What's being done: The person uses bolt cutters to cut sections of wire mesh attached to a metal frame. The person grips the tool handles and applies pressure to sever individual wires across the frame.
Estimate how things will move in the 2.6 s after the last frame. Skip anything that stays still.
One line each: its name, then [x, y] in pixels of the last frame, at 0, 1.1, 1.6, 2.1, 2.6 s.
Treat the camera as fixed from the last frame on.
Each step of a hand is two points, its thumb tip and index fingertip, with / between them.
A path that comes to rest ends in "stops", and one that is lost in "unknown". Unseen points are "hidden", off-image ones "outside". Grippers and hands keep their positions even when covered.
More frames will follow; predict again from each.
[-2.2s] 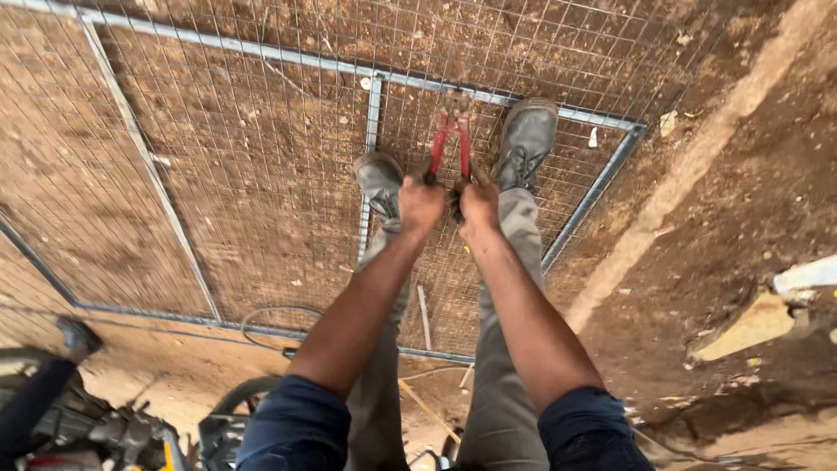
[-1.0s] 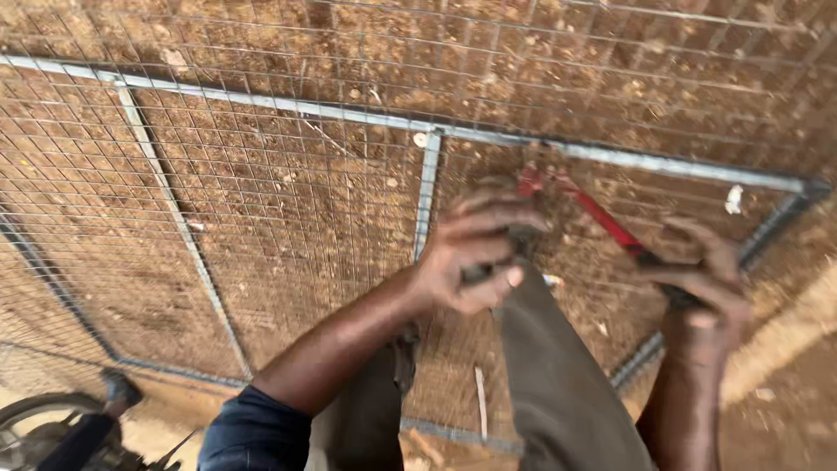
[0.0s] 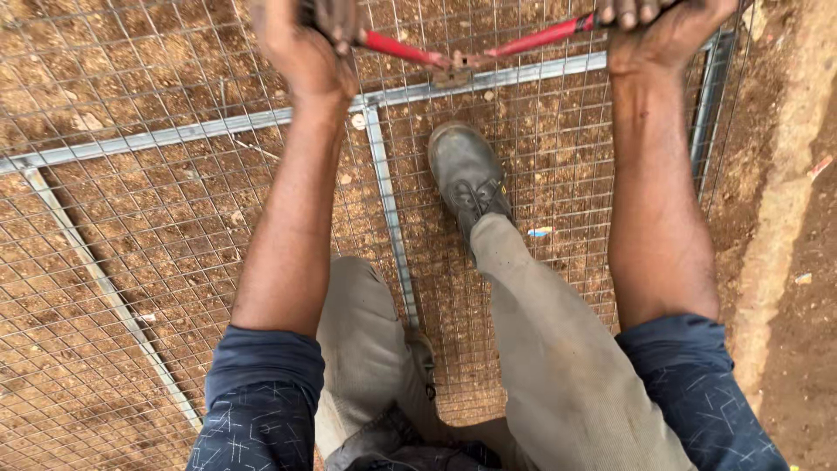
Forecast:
red-handled bolt cutters: [458, 62] [482, 68] [450, 61] [487, 52] outside
left hand: outside/[319, 13] outside/[344, 6] outside [342, 64]/[396, 81] outside

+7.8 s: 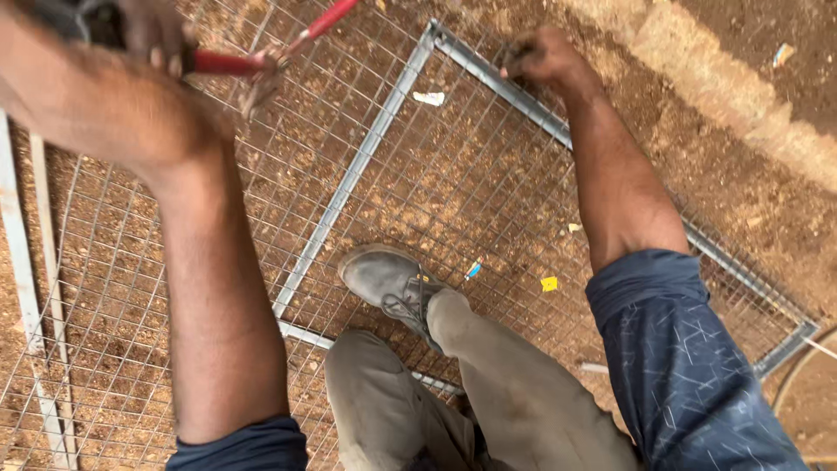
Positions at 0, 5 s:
red-handled bolt cutters: [277, 62] [555, 95]
right hand: [504, 71]/[502, 69] [832, 144]/[769, 147]

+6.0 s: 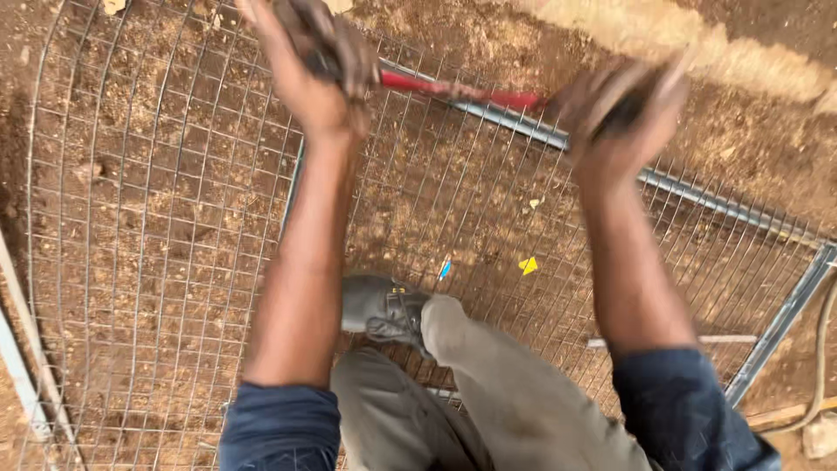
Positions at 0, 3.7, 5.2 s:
red-handled bolt cutters: [458, 90] [449, 78] [355, 172]
left hand: [258, 8]/[328, 39] [417, 33]/[418, 25] [151, 263]/[238, 272]
right hand: [741, 43]/[674, 61] [663, 92]/[584, 100] [466, 146]/[460, 142]

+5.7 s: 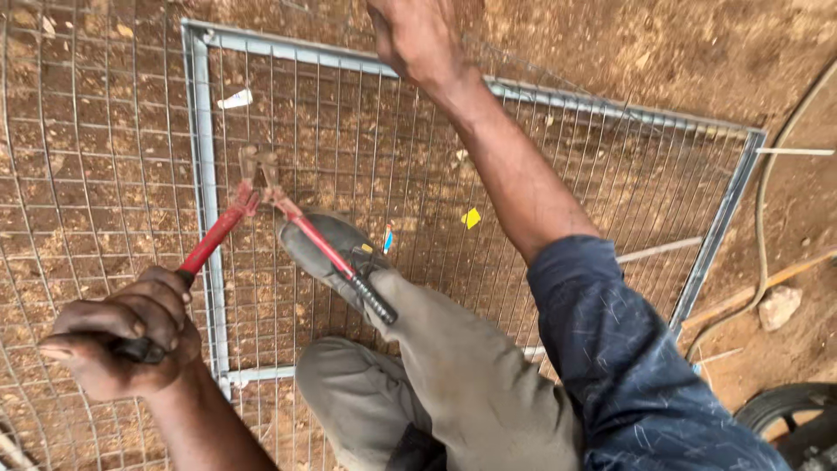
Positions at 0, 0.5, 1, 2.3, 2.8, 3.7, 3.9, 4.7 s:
red-handled bolt cutters: [260, 195] [256, 200] [254, 197] [244, 202] [215, 192] [831, 130] [737, 106] [728, 97]
left hand: [62, 343]/[130, 336] [64, 341]/[123, 337] [48, 322]/[90, 321] [198, 231]/[229, 243] [108, 239]/[152, 247] [782, 98]/[751, 129] outside/[822, 56] [746, 28]/[717, 63]

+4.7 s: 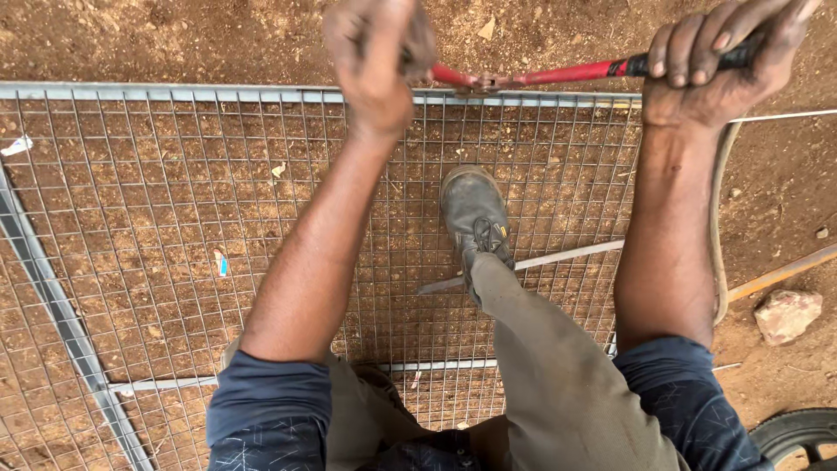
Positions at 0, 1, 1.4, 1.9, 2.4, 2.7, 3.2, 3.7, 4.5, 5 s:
red-handled bolt cutters: [487, 82] [481, 92] [484, 86] [517, 102] [249, 135] [154, 277] outside [104, 435] outside [85, 455]
left hand: [389, 2]/[406, 50] outside [320, 1]/[374, 4] [505, 80]/[511, 89] [104, 237]/[79, 290] [80, 396]/[46, 443] outside [72, 423]/[100, 421] outside outside
right hand: [801, 31]/[721, 53] [775, 29]/outside [762, 35]/outside [721, 59]/[704, 14] [480, 147]/[467, 132] [420, 216]/[406, 194] [437, 279]/[428, 266] [236, 409]/[238, 387] [140, 332]/[113, 317] [164, 308]/[148, 304]

